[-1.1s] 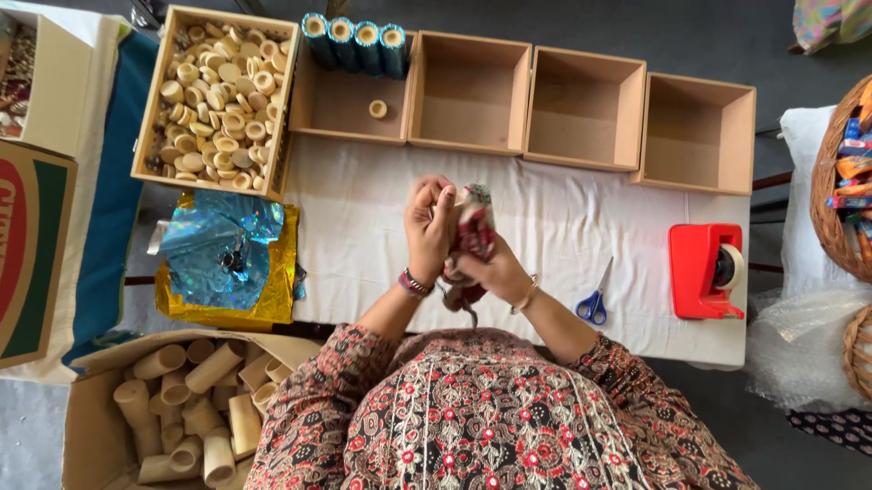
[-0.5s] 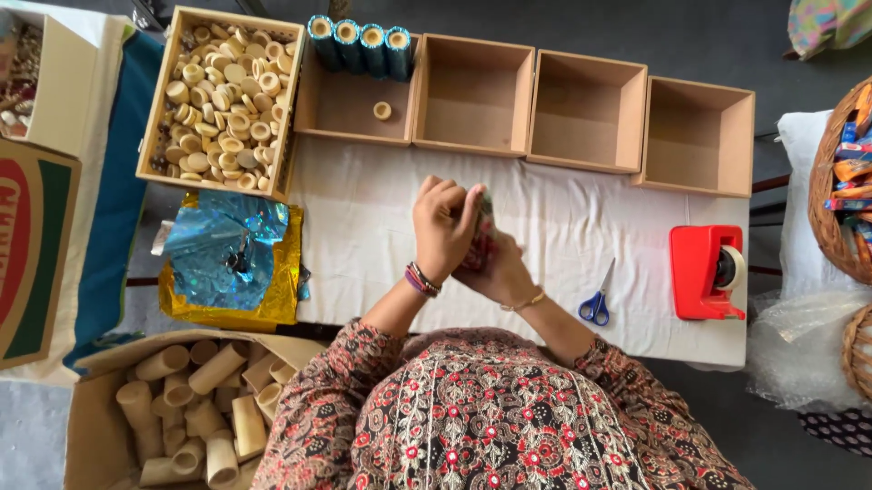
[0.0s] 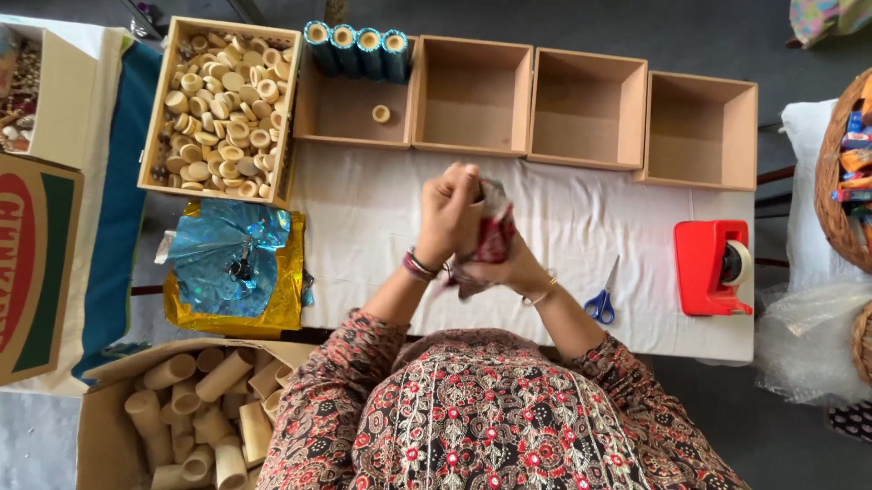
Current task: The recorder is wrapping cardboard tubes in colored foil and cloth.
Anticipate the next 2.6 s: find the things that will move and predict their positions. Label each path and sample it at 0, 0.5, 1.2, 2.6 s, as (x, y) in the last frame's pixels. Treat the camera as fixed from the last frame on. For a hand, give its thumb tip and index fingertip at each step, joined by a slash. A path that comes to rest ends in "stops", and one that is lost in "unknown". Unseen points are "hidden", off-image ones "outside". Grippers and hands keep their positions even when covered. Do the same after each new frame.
tan cardboard tube: (480, 222) (475, 239) (478, 234) (469, 243)
red patterned cloth: (488, 240) (502, 254) (491, 244) (490, 273)
left hand: (473, 168)/(461, 199) (447, 168)/(456, 208) (473, 174)/(470, 201) (493, 289)/(497, 240)
right hand: (468, 266)/(470, 233) (477, 274)/(462, 242) (462, 272)/(473, 251) (477, 274)/(466, 247)

